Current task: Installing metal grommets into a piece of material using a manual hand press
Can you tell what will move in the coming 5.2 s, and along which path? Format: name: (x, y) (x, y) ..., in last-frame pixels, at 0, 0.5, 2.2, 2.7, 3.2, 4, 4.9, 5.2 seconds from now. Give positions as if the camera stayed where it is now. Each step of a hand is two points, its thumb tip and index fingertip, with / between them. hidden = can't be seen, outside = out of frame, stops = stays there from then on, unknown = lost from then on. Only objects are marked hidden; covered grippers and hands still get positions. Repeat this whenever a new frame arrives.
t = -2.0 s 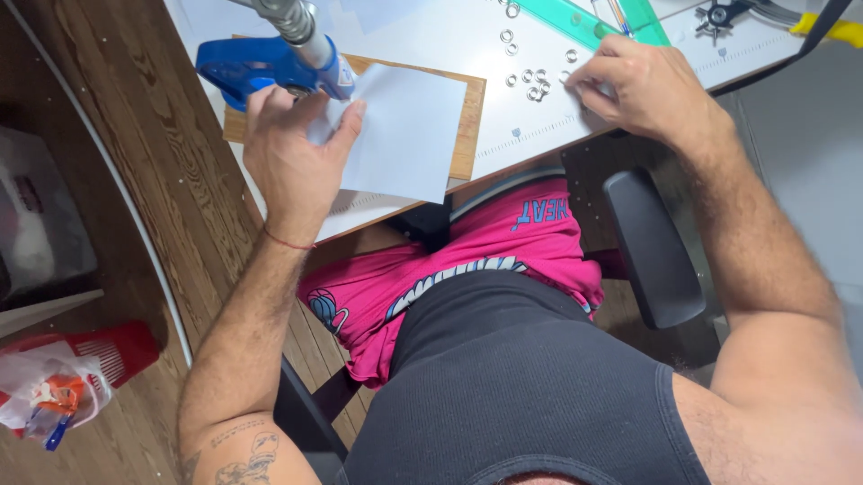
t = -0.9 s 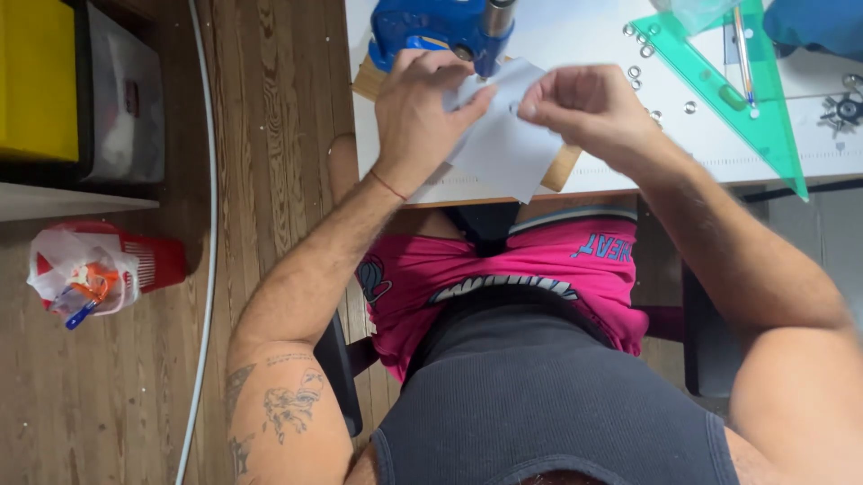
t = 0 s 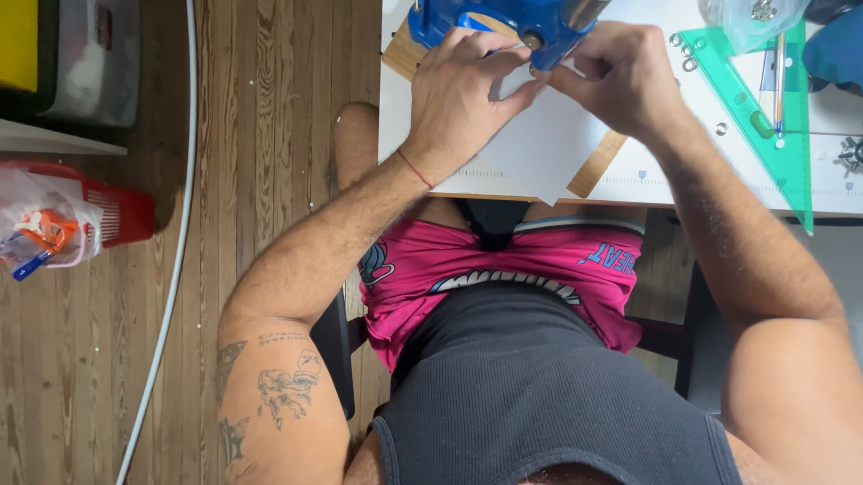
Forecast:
white sheet with metal grommets: (539, 137) (529, 138) (568, 115) (567, 120) (567, 120) (543, 137) (610, 163) (513, 182)
blue hand press with lever on wooden base: (496, 19) (496, 19) hidden (559, 18) (524, 29) (519, 26) (488, 25) (488, 25)
left hand: (542, 75)/(526, 60) (537, 86)/(524, 74) (538, 86)/(557, 76) outside outside/(477, 27) (487, 105)/(468, 91) (549, 261)/(525, 213) (510, 189)/(487, 191)
right hand: (544, 66)/(571, 72) (541, 74)/(607, 88) unknown

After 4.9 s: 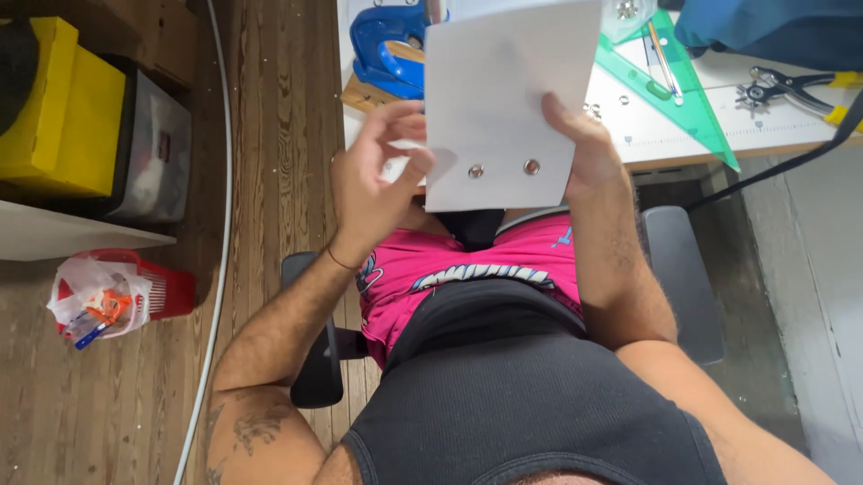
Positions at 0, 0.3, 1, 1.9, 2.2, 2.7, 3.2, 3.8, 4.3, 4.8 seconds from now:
white sheet with metal grommets: (507, 108) (439, 140) outside outside outside outside hidden hidden hidden hidden
white sheet of material: (507, 4) (507, 4) (507, 4) outside outside (225, 16) (369, 108) (479, 118) (534, 91) (473, 71)
left hand: (437, 150)/(421, 129) (421, 128)/(408, 137) outside outside outside (198, 20)/outside (325, 89)/(308, 55) (435, 158)/(442, 90) (437, 130)/(438, 111) (448, 77)/(436, 49)
right hand: (545, 102)/(524, 92) (465, 173)/(459, 157) (506, 107)/(513, 126) (519, 89)/(519, 112) (521, 98)/(514, 124) (474, 83)/(474, 110) (413, 125)/(396, 112) (524, 118)/(507, 106) (562, 82)/(558, 74) (497, 41)/(488, 37)

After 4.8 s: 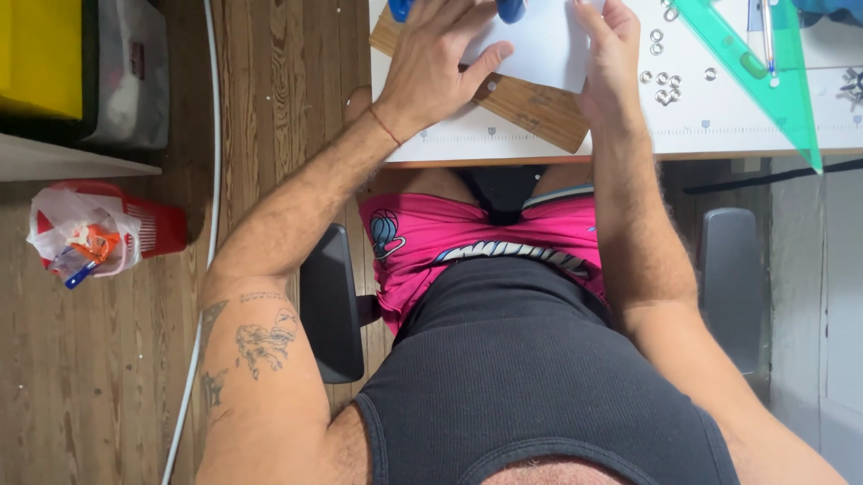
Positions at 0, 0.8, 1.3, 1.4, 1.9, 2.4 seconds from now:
white sheet of material: (537, 38) (535, 39) (538, 34) (539, 32) (524, 24) (521, 32)

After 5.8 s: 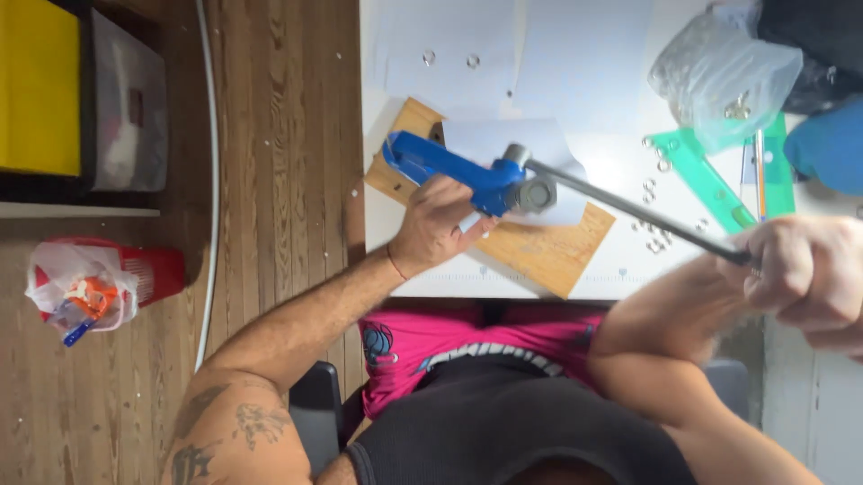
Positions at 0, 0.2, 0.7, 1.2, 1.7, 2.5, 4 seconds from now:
white sheet of material: (519, 164) (521, 168) (531, 198) (520, 240) (528, 235) (507, 226) (515, 219)
left hand: (498, 216)/(486, 213) (498, 219)/(478, 214) (501, 231)/(489, 201) (470, 248)/(429, 228) (510, 262)/(501, 260) (482, 242)/(424, 227) (513, 228)/(499, 209)

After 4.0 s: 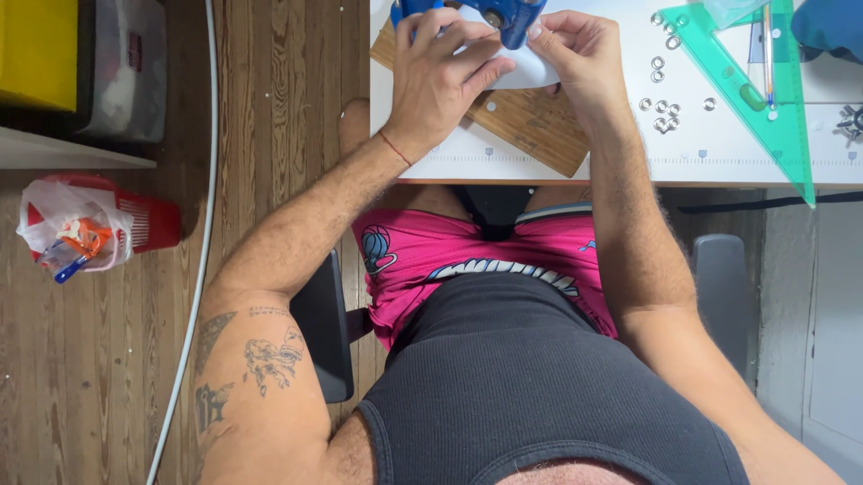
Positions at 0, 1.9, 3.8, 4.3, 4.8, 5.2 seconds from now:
white sheet of material: (515, 65) (515, 60) outside (566, 181) (577, 280) (523, 214)
blue hand press with lever on wooden base: (472, 11) hidden outside stops
left hand: (513, 62)/(499, 45) (512, 66)/(492, 52) (504, 40)/(525, 23) (535, 206)/(537, 171) (565, 281)/(577, 212) (487, 265)/(467, 245)

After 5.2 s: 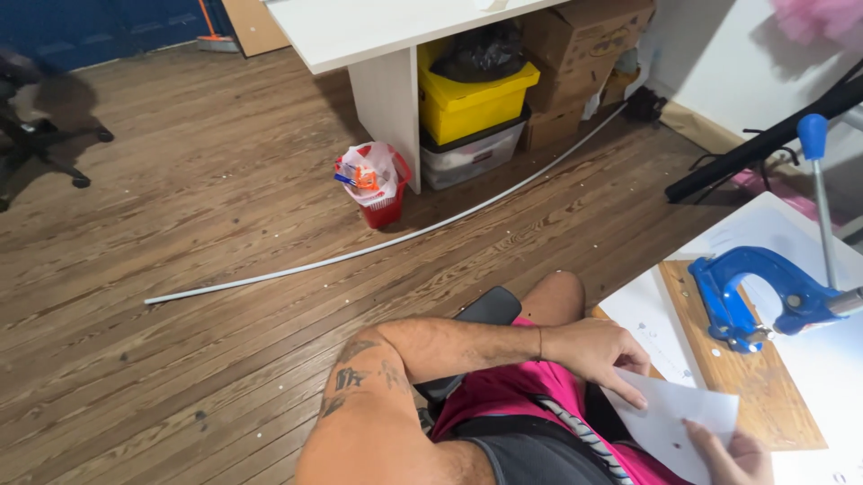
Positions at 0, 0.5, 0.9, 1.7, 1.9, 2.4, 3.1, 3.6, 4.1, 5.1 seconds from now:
white sheet of material: (674, 423) (631, 404) (730, 417) (735, 414) outside outside outside outside outside outside
left hand: (641, 406)/(629, 387) (660, 372)/(677, 373) (675, 397)/(679, 381) (674, 372)/(665, 380) (678, 379)/(672, 388) outside outside outside outside outside
right hand: (691, 419)/(686, 419) (664, 448)/(666, 408) (729, 409)/(744, 413) (738, 440)/(774, 409) outside outside outside outside outside outside

